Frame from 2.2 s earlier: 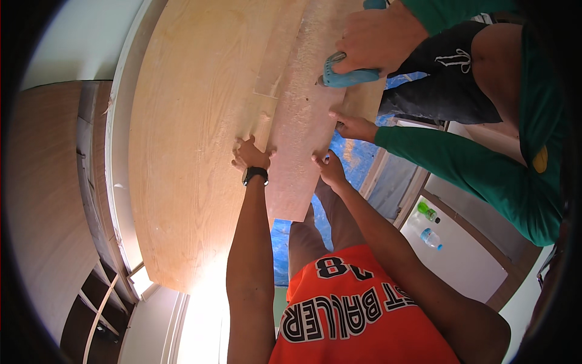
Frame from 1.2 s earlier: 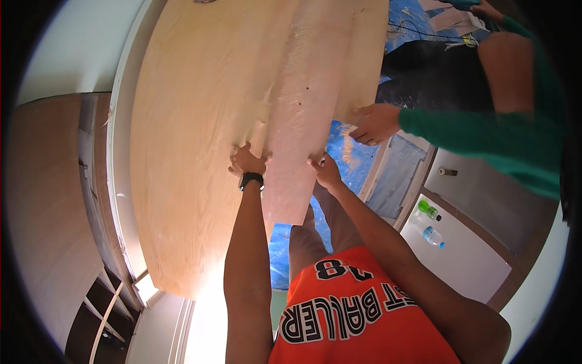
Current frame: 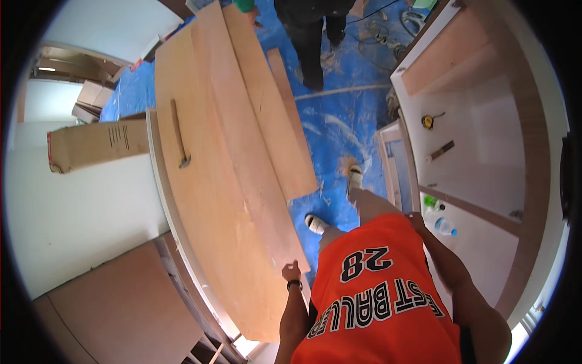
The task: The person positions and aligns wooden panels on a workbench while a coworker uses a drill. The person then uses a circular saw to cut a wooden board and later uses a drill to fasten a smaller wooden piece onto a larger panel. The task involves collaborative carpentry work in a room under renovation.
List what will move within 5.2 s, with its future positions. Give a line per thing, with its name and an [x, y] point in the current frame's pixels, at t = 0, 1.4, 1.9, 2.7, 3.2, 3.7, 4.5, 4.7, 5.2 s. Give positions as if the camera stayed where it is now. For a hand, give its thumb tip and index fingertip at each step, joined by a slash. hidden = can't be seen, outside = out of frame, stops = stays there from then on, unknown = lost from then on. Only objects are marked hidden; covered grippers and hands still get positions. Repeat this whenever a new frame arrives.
left hand: [295, 259]/[292, 265] [262, 56]/[263, 62] [274, 57]/[276, 63] [215, 7]/[216, 12] [215, 19]/[224, 22] [209, 15]/[217, 17] [111, 62]/[116, 65] [122, 50]/[127, 54] [155, 23]/[160, 25]
right hand: [402, 217]/[403, 220] [379, 86]/[382, 91] [351, 28]/[356, 30] outside outside unknown

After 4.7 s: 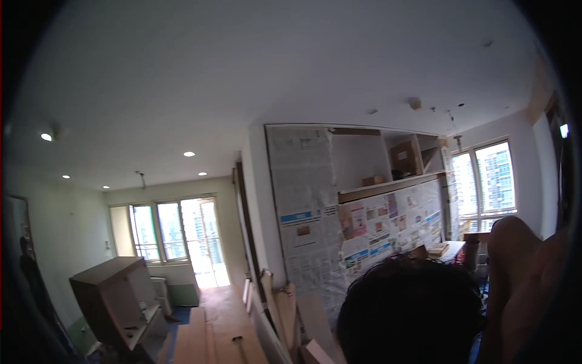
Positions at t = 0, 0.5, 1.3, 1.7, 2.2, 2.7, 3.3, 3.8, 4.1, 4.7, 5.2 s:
right hand: [444, 231]/[449, 203] [394, 248]/[395, 227] [377, 266]/[378, 249] [372, 264]/[373, 250] [348, 273]/[349, 260] outside outside outside outside stops

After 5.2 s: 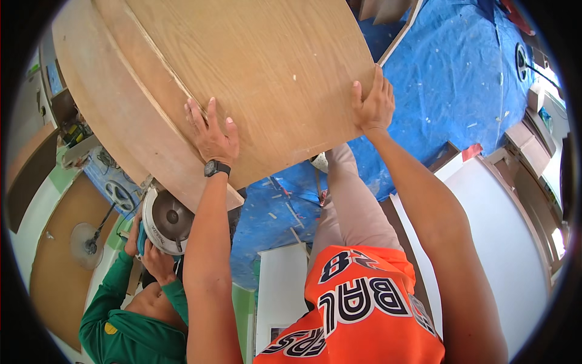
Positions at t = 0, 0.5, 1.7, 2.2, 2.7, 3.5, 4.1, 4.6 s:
right hand: [357, 83]/[378, 66] [356, 84]/[378, 66] [358, 88]/[380, 71] [358, 92]/[380, 74] [357, 93]/[379, 76] [277, 144]/[273, 122] [200, 139]/[178, 112] [205, 135]/[182, 112]

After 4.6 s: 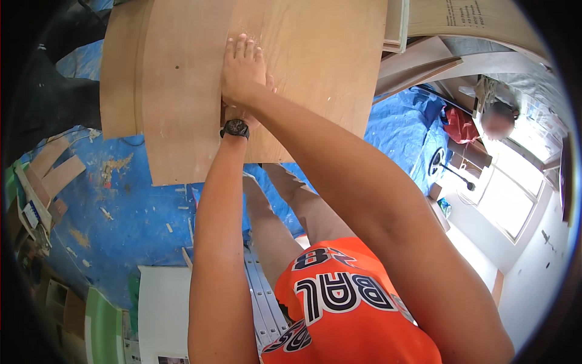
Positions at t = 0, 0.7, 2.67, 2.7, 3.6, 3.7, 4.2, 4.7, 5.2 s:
left hand: [273, 91]/[268, 71] [215, 245]/[222, 230] [204, 246]/[191, 237] [186, 232]/[172, 223] [207, 143]/[179, 93] [206, 146]/[179, 95] stops
right hand: [229, 77]/[235, 39] [231, 92]/[240, 36] [240, 83]/[245, 26] [237, 85]/[243, 27] [232, 93]/[235, 35] stops

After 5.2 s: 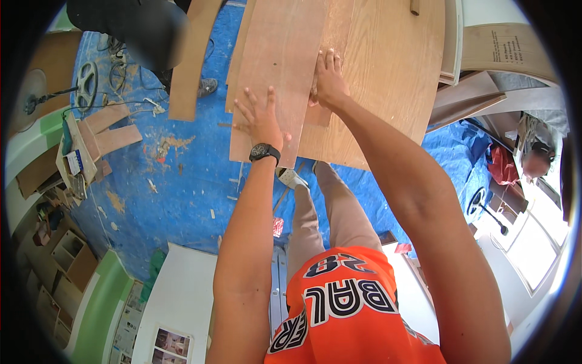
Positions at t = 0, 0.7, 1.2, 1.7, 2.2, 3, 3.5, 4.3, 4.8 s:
right hand: [315, 101]/[322, 52] [313, 102]/[322, 54] [309, 101]/[322, 55] [321, 115]/[329, 82] [356, 180]/[359, 180] [309, 199]/[316, 197] [215, 181]/[211, 171] outside outside

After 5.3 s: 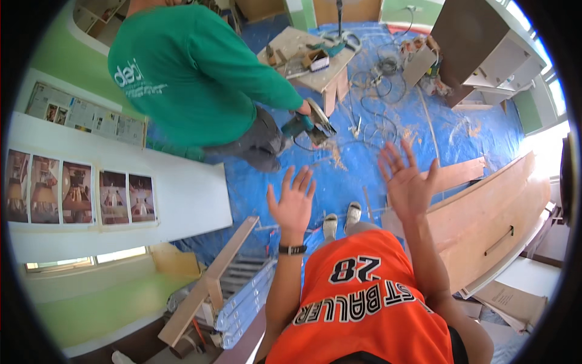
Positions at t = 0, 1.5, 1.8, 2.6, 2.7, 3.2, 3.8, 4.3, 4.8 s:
left hand: [272, 185]/[297, 170] [400, 192]/[397, 176] [346, 178]/[350, 183] [306, 251]/[306, 251] [305, 266]/[305, 265] [174, 337]/[167, 342] stops
right hand: [430, 162]/[392, 146] [391, 189]/[364, 194] [399, 187]/[384, 168] [394, 236]/[397, 233] [397, 232]/[398, 229] [378, 200]/[375, 201] [391, 254]/[393, 251] [384, 256]/[386, 251] [384, 260]/[386, 256]

